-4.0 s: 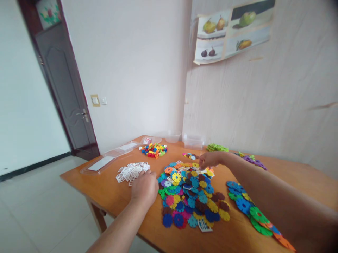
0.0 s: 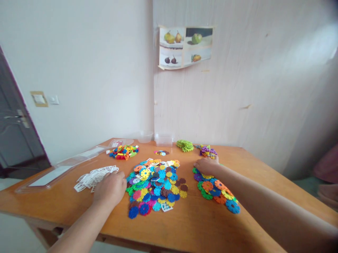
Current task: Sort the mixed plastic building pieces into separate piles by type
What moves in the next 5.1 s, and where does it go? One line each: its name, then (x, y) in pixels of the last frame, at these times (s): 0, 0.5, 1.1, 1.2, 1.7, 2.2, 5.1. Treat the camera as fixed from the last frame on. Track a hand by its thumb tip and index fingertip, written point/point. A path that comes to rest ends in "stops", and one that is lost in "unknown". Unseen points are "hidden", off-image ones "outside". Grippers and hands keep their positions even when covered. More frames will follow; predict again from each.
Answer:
right hand: (196, 164)/(199, 168) (195, 163)/(197, 166) (189, 161)/(188, 160) (186, 162)/(183, 160) (174, 165)/(171, 163) (172, 167)/(170, 165) (173, 160)/(175, 160)

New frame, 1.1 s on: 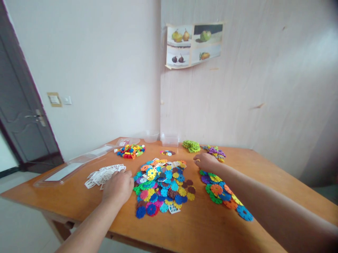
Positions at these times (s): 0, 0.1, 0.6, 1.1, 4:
right hand: (196, 162)/(194, 161) (193, 163)/(190, 161) (180, 166)/(177, 163) (178, 168)/(177, 165) (179, 161)/(181, 160)

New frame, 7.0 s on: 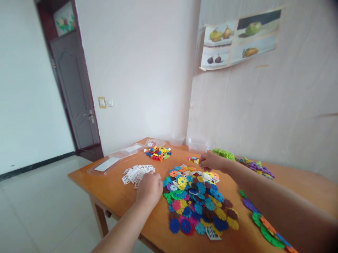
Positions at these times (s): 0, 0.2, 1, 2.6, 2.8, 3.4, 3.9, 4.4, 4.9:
large yellow snowflake disc: (182, 182) (182, 182) (182, 182) (182, 182) (182, 182) (182, 177) (206, 170) (287, 203) (278, 207)
left hand: (158, 180)/(159, 184) (157, 180)/(159, 184) (159, 182)/(161, 184) (162, 178)/(162, 177) (175, 177)/(174, 171) (179, 175)/(179, 174) (202, 168)/(200, 166) (280, 199)/(277, 194) (224, 175)/(223, 173)

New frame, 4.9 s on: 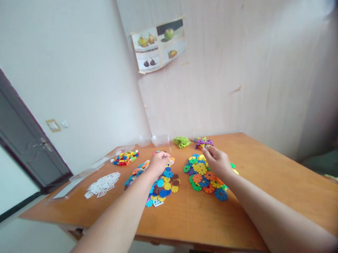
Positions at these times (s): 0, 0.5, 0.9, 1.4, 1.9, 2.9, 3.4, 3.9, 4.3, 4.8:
large blue snowflake disc: hidden (141, 175) (142, 174) (146, 163) (195, 159) hidden hidden hidden hidden hidden
left hand: (170, 160)/(171, 158) (131, 173)/(132, 173) (140, 179)/(139, 174) (144, 165)/(143, 165) (194, 163)/(193, 160) (148, 162)/(150, 160) (155, 172)/(155, 170) (155, 176)/(157, 170) (154, 171)/(156, 169) (156, 167)/(156, 166)
right hand: (204, 150)/(208, 159) (195, 160)/(198, 165) (196, 160)/(201, 166) (197, 156)/(199, 160) (202, 150)/(202, 154) (195, 159)/(195, 163) (192, 163)/(194, 167) (192, 163)/(194, 167) (193, 161)/(194, 166) (195, 159)/(195, 165)

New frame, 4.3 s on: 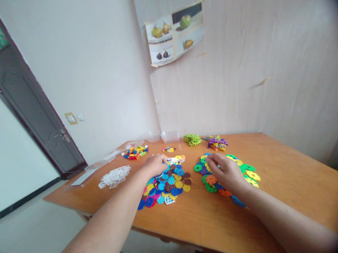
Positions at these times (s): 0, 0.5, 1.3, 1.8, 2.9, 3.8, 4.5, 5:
large blue snowflake disc: (166, 167) (167, 163) (217, 162) (219, 166) stops
white plastic window frame: hidden hidden hidden hidden hidden (162, 159) (164, 159) (148, 155)
left hand: (165, 167)/(166, 165) (167, 163)/(166, 162) (214, 159)/(213, 157) (207, 159)/(208, 156) (194, 186)/(193, 181) (159, 160)/(162, 159) (162, 162)/(162, 163) (145, 157)/(146, 158)
right hand: (208, 160)/(208, 165) (210, 158)/(210, 164) (226, 143)/(223, 149) (225, 146)/(222, 152) (202, 170)/(206, 178) (194, 191)/(199, 198) (194, 196)/(198, 202) (195, 197)/(197, 203)

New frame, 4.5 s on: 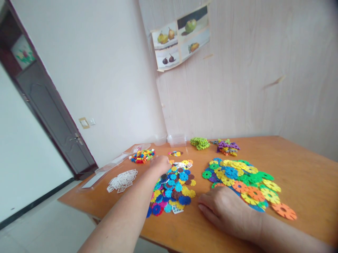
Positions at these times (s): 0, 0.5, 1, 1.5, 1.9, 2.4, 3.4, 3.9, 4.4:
white plastic window frame: (171, 163) (155, 159) (124, 171) hidden hidden hidden hidden hidden hidden
white plastic window frame: hidden (162, 164) (162, 164) (162, 164) (162, 164) (165, 166) (121, 170) (122, 176) hidden
left hand: (169, 166)/(169, 168) (152, 161)/(153, 162) (124, 172)/(124, 172) unknown
right hand: (204, 206)/(208, 212) (204, 207)/(207, 214) (203, 208)/(207, 218) (203, 208)/(208, 217) (203, 205)/(204, 210) (203, 190)/(195, 187) (192, 178)/(191, 172) (191, 179)/(191, 173) (194, 175)/(193, 170)

